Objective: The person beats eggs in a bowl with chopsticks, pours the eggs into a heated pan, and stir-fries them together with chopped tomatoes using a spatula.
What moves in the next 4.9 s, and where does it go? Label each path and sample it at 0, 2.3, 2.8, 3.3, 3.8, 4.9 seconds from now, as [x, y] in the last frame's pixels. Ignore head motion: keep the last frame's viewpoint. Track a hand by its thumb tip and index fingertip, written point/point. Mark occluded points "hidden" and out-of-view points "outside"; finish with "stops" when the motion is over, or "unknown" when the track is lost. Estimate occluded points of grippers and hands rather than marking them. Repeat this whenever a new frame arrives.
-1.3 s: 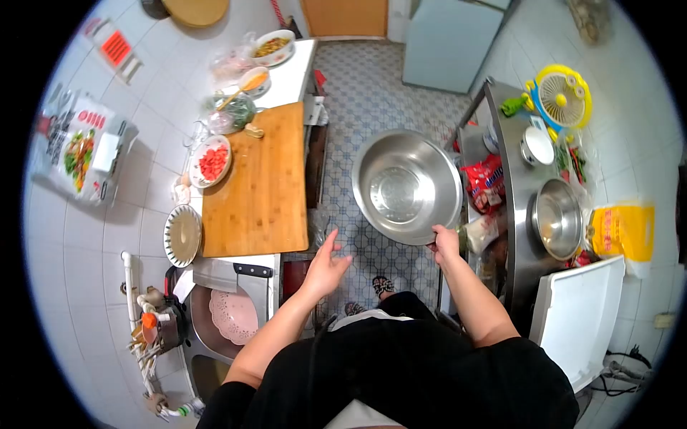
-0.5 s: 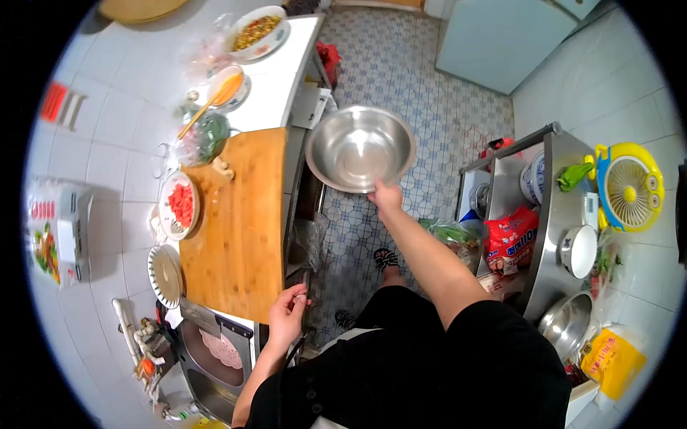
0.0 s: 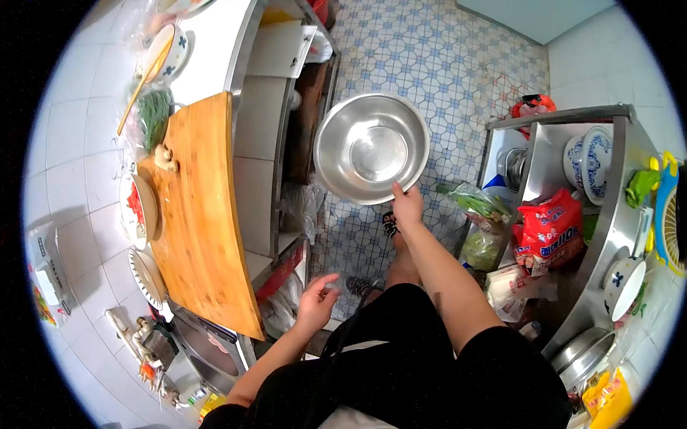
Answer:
left hand: [336, 291]/[338, 278] outside outside/[260, 428] outside [263, 426]/[260, 423] [238, 385]/[237, 384]
right hand: [393, 183]/[394, 183] [222, 425]/[218, 420] [239, 385]/[236, 377] [237, 373]/[235, 368] [246, 356]/[242, 351] [230, 388]/[227, 386]

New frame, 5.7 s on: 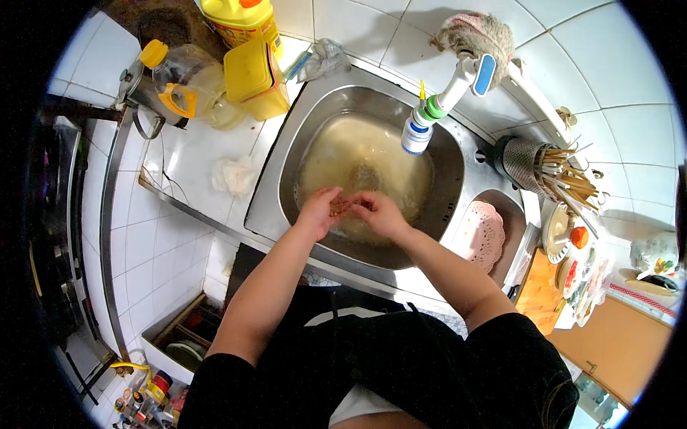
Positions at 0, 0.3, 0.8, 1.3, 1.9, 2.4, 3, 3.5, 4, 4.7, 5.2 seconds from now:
bunch of food scraps: [339, 207] [318, 197] [321, 200] [327, 197] stops
left hand: [336, 188]/[342, 190] [318, 179]/[324, 183] [322, 180]/[326, 185] [325, 178]/[332, 180] [326, 181]/[329, 183] [326, 180]/[330, 183] [332, 183]/[335, 184] [329, 182]/[331, 183] [330, 181]/[332, 183] [330, 183]/[331, 184] [334, 183]/[338, 182]
right hand: [353, 212]/[348, 208] [368, 179]/[368, 170] [360, 185]/[360, 184] [330, 205]/[330, 184] [357, 183]/[359, 180] [360, 181]/[360, 180] [340, 202]/[340, 188] [361, 183]/[359, 177] [358, 181]/[359, 182] [359, 185]/[359, 181] [342, 190]/[344, 176]

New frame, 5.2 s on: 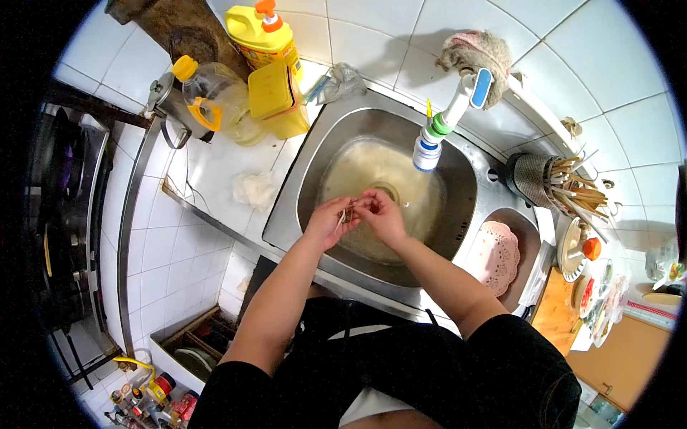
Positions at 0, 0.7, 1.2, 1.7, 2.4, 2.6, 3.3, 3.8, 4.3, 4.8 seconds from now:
bunch of food scraps: [343, 216] [320, 220] [323, 225] [325, 222] [327, 224] [326, 226] [353, 227] [369, 223] [389, 242] [414, 258]
left hand: [350, 201]/[354, 200] [319, 197]/[321, 196] [325, 205]/[327, 203] [327, 202]/[328, 200] [333, 203]/[334, 203] [333, 205]/[335, 205] [356, 205]/[368, 214] [374, 200]/[382, 208] [397, 231]/[405, 226] [428, 246]/[432, 237]
right hand: [358, 207]/[360, 195] [381, 204]/[382, 204] [376, 204]/[377, 202] [415, 186]/[417, 184] [376, 248]/[375, 246] [381, 234]/[380, 233] [365, 230]/[368, 217] [387, 234]/[383, 216] [411, 258]/[417, 245] [432, 269]/[441, 255]

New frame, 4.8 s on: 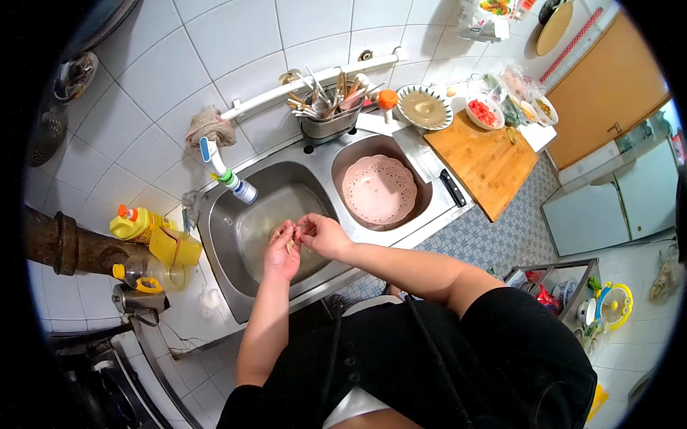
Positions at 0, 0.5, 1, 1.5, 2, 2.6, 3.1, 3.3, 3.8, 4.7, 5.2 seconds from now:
left hand: [289, 230]/[286, 224] [293, 243]/[290, 238] [540, 212]/[537, 207] [585, 191]/[584, 188] [592, 89]/[591, 87] [536, 63]/[535, 61] [532, 74]/[529, 73] [537, 70]/[534, 70] [544, 64]/[540, 61] [574, 253]/[569, 250] [507, 330]/[499, 329]
right hand: [301, 237]/[300, 226] [384, 253]/[375, 241] [565, 221]/[564, 217] [590, 216]/[590, 214] [604, 179]/[604, 180] [584, 157]/[583, 157] [565, 121]/[564, 120] [565, 104]/[563, 102] [565, 92]/[564, 87] [574, 164]/[579, 165] [488, 229]/[489, 231]

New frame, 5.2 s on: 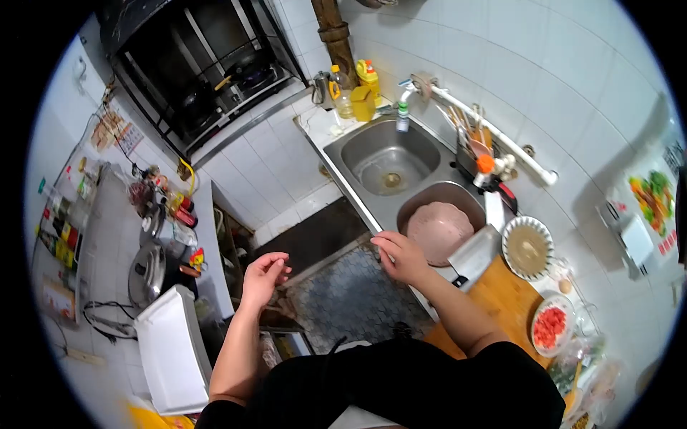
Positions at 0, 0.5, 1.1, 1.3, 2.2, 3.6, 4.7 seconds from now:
metal spatula with yellow handle: [231, 78] [231, 78] [231, 78] [231, 78] [213, 75] [216, 73] [229, 72]
shallow black frying pan: [249, 63] [249, 63] [249, 63] [249, 63] [243, 60] [232, 55] [233, 54]
left hand: [282, 261]/[287, 257] [238, 186]/[241, 184] [218, 140]/[219, 136] [212, 87]/[212, 82] [196, 83]/[203, 76] [209, 73]/[209, 71] [214, 77]/[217, 78]
right hand: [383, 252]/[376, 241] [315, 176]/[317, 169] [274, 128]/[273, 122] [268, 103]/[265, 99] [239, 64]/[237, 69] [256, 76]/[258, 73] [237, 68]/[238, 71]

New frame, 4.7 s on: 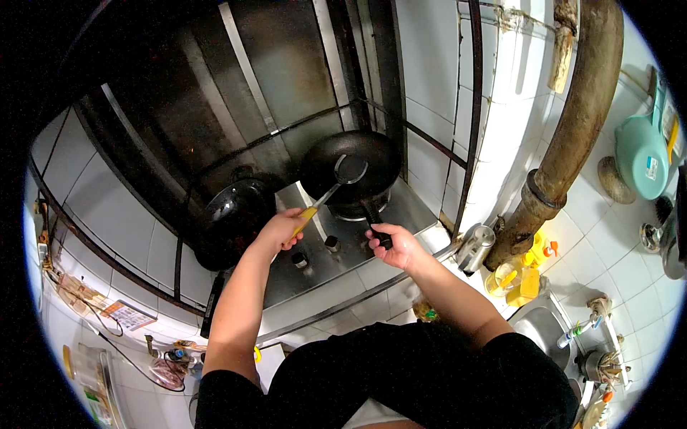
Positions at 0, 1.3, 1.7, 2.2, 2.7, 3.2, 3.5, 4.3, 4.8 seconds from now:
left hand: [303, 218]/[306, 213] [314, 218]/[311, 216] [300, 208]/[293, 210] [302, 214]/[300, 213] [311, 214]/[307, 215] [314, 249]/[308, 240] [309, 252]/[303, 241] stops
right hand: [375, 225]/[373, 227] [373, 238]/[374, 241] [372, 224]/[371, 227] [372, 230]/[380, 220] [371, 238]/[385, 214] [376, 253]/[381, 218] [379, 247]/[380, 214] [379, 243]/[378, 210] [382, 240]/[381, 209]

